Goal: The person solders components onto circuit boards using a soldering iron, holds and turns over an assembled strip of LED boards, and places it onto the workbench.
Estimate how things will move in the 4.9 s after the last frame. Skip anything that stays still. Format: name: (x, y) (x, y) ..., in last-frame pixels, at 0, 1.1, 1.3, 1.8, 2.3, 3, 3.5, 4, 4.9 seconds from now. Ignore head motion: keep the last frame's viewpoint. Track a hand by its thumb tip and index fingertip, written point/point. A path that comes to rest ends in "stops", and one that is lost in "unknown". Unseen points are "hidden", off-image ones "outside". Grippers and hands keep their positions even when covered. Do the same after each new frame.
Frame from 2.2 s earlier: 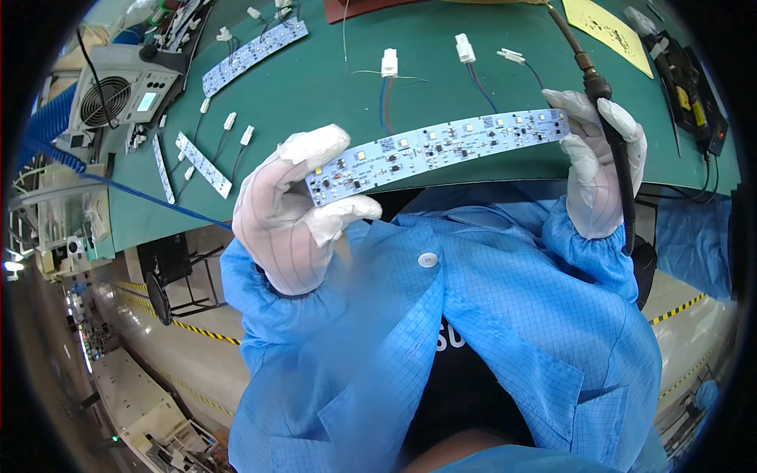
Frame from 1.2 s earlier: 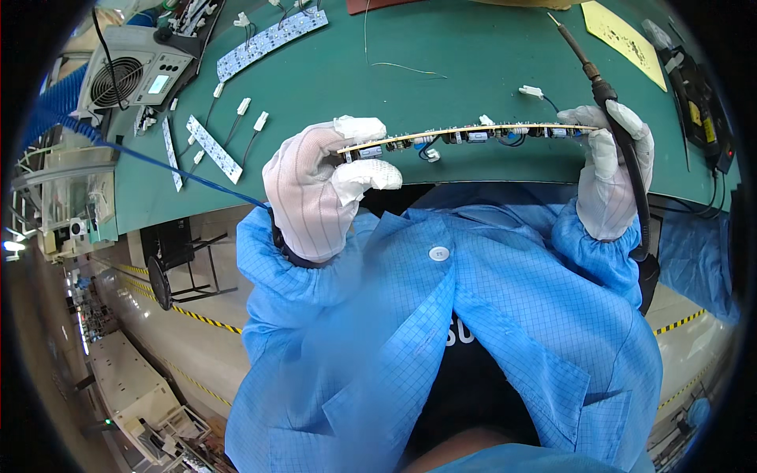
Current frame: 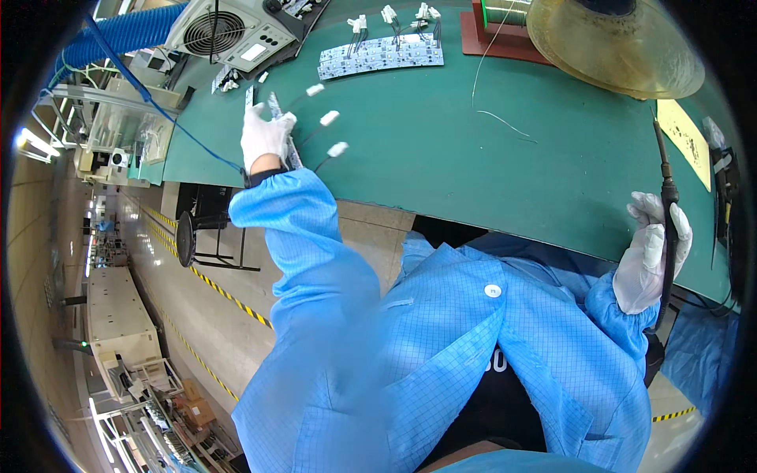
LED circuit board strip with wires: (285, 134) (550, 164) (546, 170) (544, 178) (544, 174) (553, 177) (553, 179) (548, 174) (369, 78)
LED circuit board strip with wires: (250, 99) (250, 99) (250, 99) (250, 99) (250, 99) (250, 99) (250, 99) (250, 99) (227, 112)
soldering iron: (669, 193) (669, 184) (669, 181) (660, 175) (663, 176) (667, 184) (662, 182) (661, 178) (654, 182)
left hand: (288, 112)/(259, 107) (498, 178)/(495, 135) (461, 169)/(454, 112) (489, 203)/(461, 140) (465, 183)/(454, 131) (456, 172)/(449, 126) (471, 172)/(446, 140) (455, 150)/(463, 138) (240, 112)/(241, 112)
right hand: (658, 231)/(672, 205) (632, 219)/(671, 198) (632, 216)/(669, 195) (632, 211)/(661, 185) (635, 215)/(665, 186) (651, 223)/(670, 196) (649, 220)/(666, 192) (654, 220)/(665, 187) (647, 234)/(660, 197)

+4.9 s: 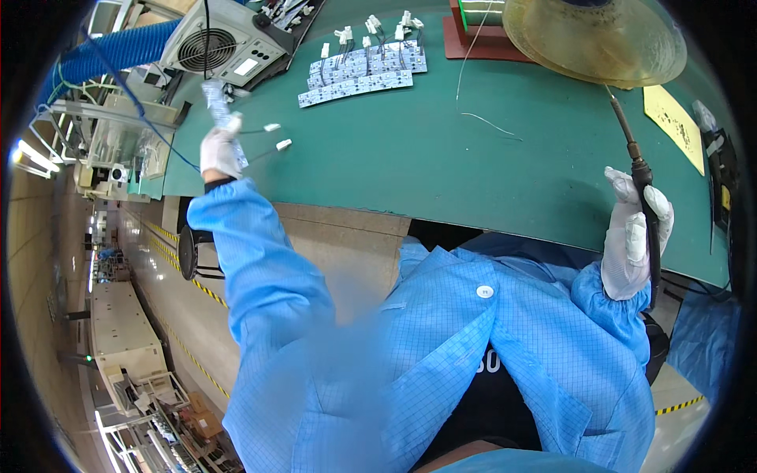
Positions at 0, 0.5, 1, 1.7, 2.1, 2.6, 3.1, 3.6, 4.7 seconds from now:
LED circuit board strip with wires: (225, 124) (460, 151) (523, 190) (537, 160) (518, 182) (520, 182) (520, 190) (519, 195) (516, 175)
soldering iron: (641, 173) (651, 184) (653, 179) (663, 177) (642, 169) (644, 175) (642, 173) (644, 174) (649, 169)
left hand: (237, 124)/(238, 123) (477, 129)/(505, 128) (556, 232)/(551, 168) (497, 207)/(495, 172) (456, 198)/(453, 144) (470, 197)/(440, 143) (454, 243)/(456, 152) (452, 243)/(447, 157) (436, 186)/(413, 126)
right hand: (636, 225)/(648, 187) (594, 236)/(652, 204) (612, 224)/(657, 194) (621, 208)/(666, 192) (610, 211)/(643, 188) (611, 214)/(646, 193) (613, 216)/(645, 190) (613, 219)/(647, 191) (618, 226)/(660, 183)

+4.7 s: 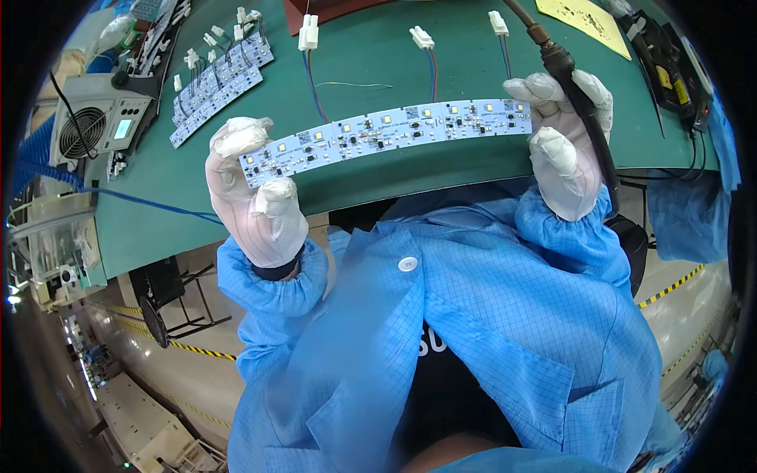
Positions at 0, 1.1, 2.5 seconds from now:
LED circuit board strip with wires: (388, 131) (390, 129) outside
soldering iron: (557, 60) (536, 63) (528, 62)
left hand: (286, 190)/(250, 133) (264, 170)/(273, 148) (240, 29)/(224, 15)
right hand: (539, 141)/(578, 72) (545, 108)/(548, 72) (555, 105)/(550, 74)

